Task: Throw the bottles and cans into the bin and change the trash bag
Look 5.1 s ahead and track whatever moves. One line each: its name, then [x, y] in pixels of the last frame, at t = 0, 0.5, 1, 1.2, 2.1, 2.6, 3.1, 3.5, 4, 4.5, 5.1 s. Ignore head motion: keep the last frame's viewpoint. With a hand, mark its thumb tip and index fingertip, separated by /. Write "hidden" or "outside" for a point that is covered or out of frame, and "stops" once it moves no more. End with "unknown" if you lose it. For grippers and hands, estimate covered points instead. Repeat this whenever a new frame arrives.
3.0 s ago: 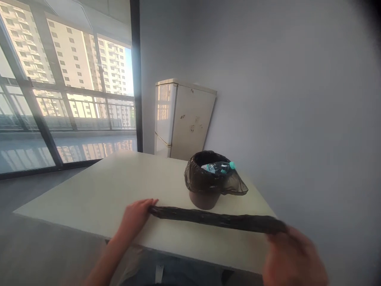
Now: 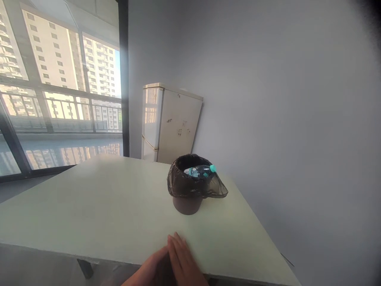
empty black trash bag: [165, 270] [171, 267] [180, 246] [187, 242] [236, 234] [238, 232] stops
brown plastic bin: [188, 191] [188, 191] [188, 191] [188, 191] [188, 191] [188, 191] [181, 187] [169, 184] stops
filled translucent black trash bag: [194, 178] [194, 178] [194, 178] [194, 178] [194, 178] [194, 178] [186, 175] [173, 173] [169, 174] stops
plastic bottle with teal cap: [200, 172] [200, 172] [200, 172] [200, 172] [200, 172] [200, 172] [190, 169] [175, 167] [171, 166] stops
left hand: [176, 246]/[183, 257] [176, 247]/[179, 249] [174, 225]/[170, 241] [176, 223]/[173, 234] [167, 228]/[169, 230] [168, 230]/[169, 232] [168, 232]/[169, 233] [167, 230]/[166, 238] [137, 194]/[134, 201] [131, 177]/[126, 190] [123, 175]/[118, 190]
right hand: [173, 261]/[167, 241] [179, 239]/[178, 247] [177, 237]/[173, 238] [194, 238]/[194, 233] [225, 228]/[227, 218] [224, 212]/[232, 205] [181, 201]/[189, 190] [184, 198]/[184, 199] [185, 192]/[192, 201] [188, 190]/[195, 200] [201, 184]/[195, 201]

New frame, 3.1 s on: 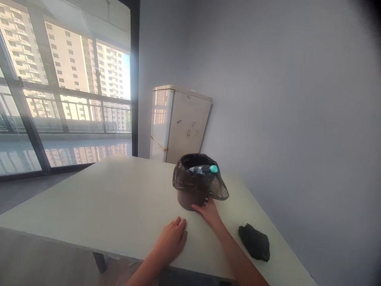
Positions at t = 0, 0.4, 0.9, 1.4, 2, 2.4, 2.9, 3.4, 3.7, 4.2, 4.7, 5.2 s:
brown plastic bin: [193, 188] [181, 185] stops
filled translucent black trash bag: [199, 176] [186, 174] stops
plastic bottle with teal cap: [204, 171] [188, 168] stops
left hand: [183, 233]/[184, 234] [182, 231]/[182, 239] [151, 194]/[148, 201] [146, 177]/[141, 190] [137, 175]/[133, 189] [137, 176]/[131, 189] [147, 183]/[137, 192] [149, 191]/[138, 196] [150, 192]/[139, 195] [152, 190]/[142, 197] stops
right hand: [194, 203]/[201, 192] [197, 200]/[196, 201] [198, 194]/[205, 203] [201, 192]/[208, 202] [213, 187]/[208, 203] [215, 187]/[212, 204] [203, 193]/[208, 207] [197, 209]/[203, 208] [197, 207]/[202, 208] stops

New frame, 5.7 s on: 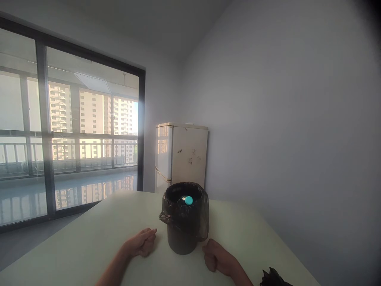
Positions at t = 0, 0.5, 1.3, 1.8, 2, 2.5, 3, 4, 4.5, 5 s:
empty black trash bag: [274, 280] [274, 280] [274, 280] [274, 280] [274, 280] outside outside [279, 285] outside outside
plastic bottle with teal cap: [187, 201] [187, 201] [187, 201] [187, 201] [187, 201] [187, 201] [187, 201] [187, 201] [187, 201] [174, 200]
right hand: [205, 247]/[213, 251] [204, 247]/[213, 252] [203, 248]/[216, 255] [202, 247]/[216, 254] [198, 244]/[213, 255] [264, 282]/[263, 274] outside/[263, 273] [263, 281]/[262, 263] [202, 216]/[203, 202] [168, 200]/[174, 200]

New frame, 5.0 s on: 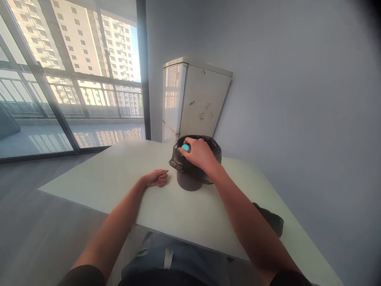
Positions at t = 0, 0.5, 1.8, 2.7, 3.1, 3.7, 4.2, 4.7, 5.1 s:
filled translucent black trash bag: [195, 159] [195, 159] [187, 140] [191, 133] [188, 135] [188, 138] [188, 139] stops
left hand: [168, 171]/[158, 175] [168, 171]/[158, 175] [151, 121]/[150, 127] [156, 105]/[156, 112] [179, 115]/[176, 116] [186, 121]/[188, 125] [192, 130]/[194, 130] [193, 131]/[197, 129] [187, 127]/[185, 135]
right hand: [180, 149]/[186, 149] [176, 155]/[183, 151] [229, 124]/[226, 132] [222, 119]/[219, 118] [218, 121]/[215, 121] [197, 121]/[197, 127] [190, 130]/[191, 125] [195, 124]/[195, 129] [190, 134]/[191, 139]

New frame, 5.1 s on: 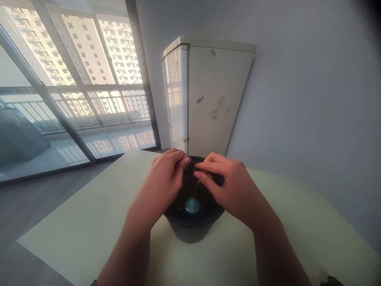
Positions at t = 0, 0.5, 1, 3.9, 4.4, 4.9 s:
empty black trash bag: [332, 282] [332, 282] [332, 282] [332, 282] outside outside
filled translucent black trash bag: [192, 195] [190, 189] [195, 197] hidden [341, 249] [341, 249]
left hand: [189, 158]/[188, 173] [175, 153]/[177, 155] [198, 165]/[202, 171] unknown
right hand: [196, 174]/[199, 184] [215, 164]/[227, 181] [192, 177]/[198, 172] unknown

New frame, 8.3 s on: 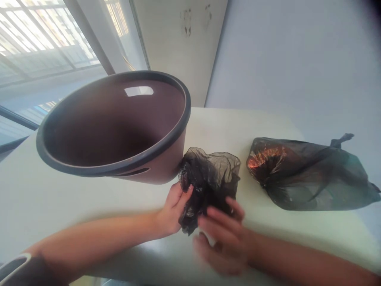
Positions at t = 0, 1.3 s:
empty black trash bag: [208, 187] [220, 196]
left hand: [193, 184]/[199, 183] [207, 238]/[201, 233]

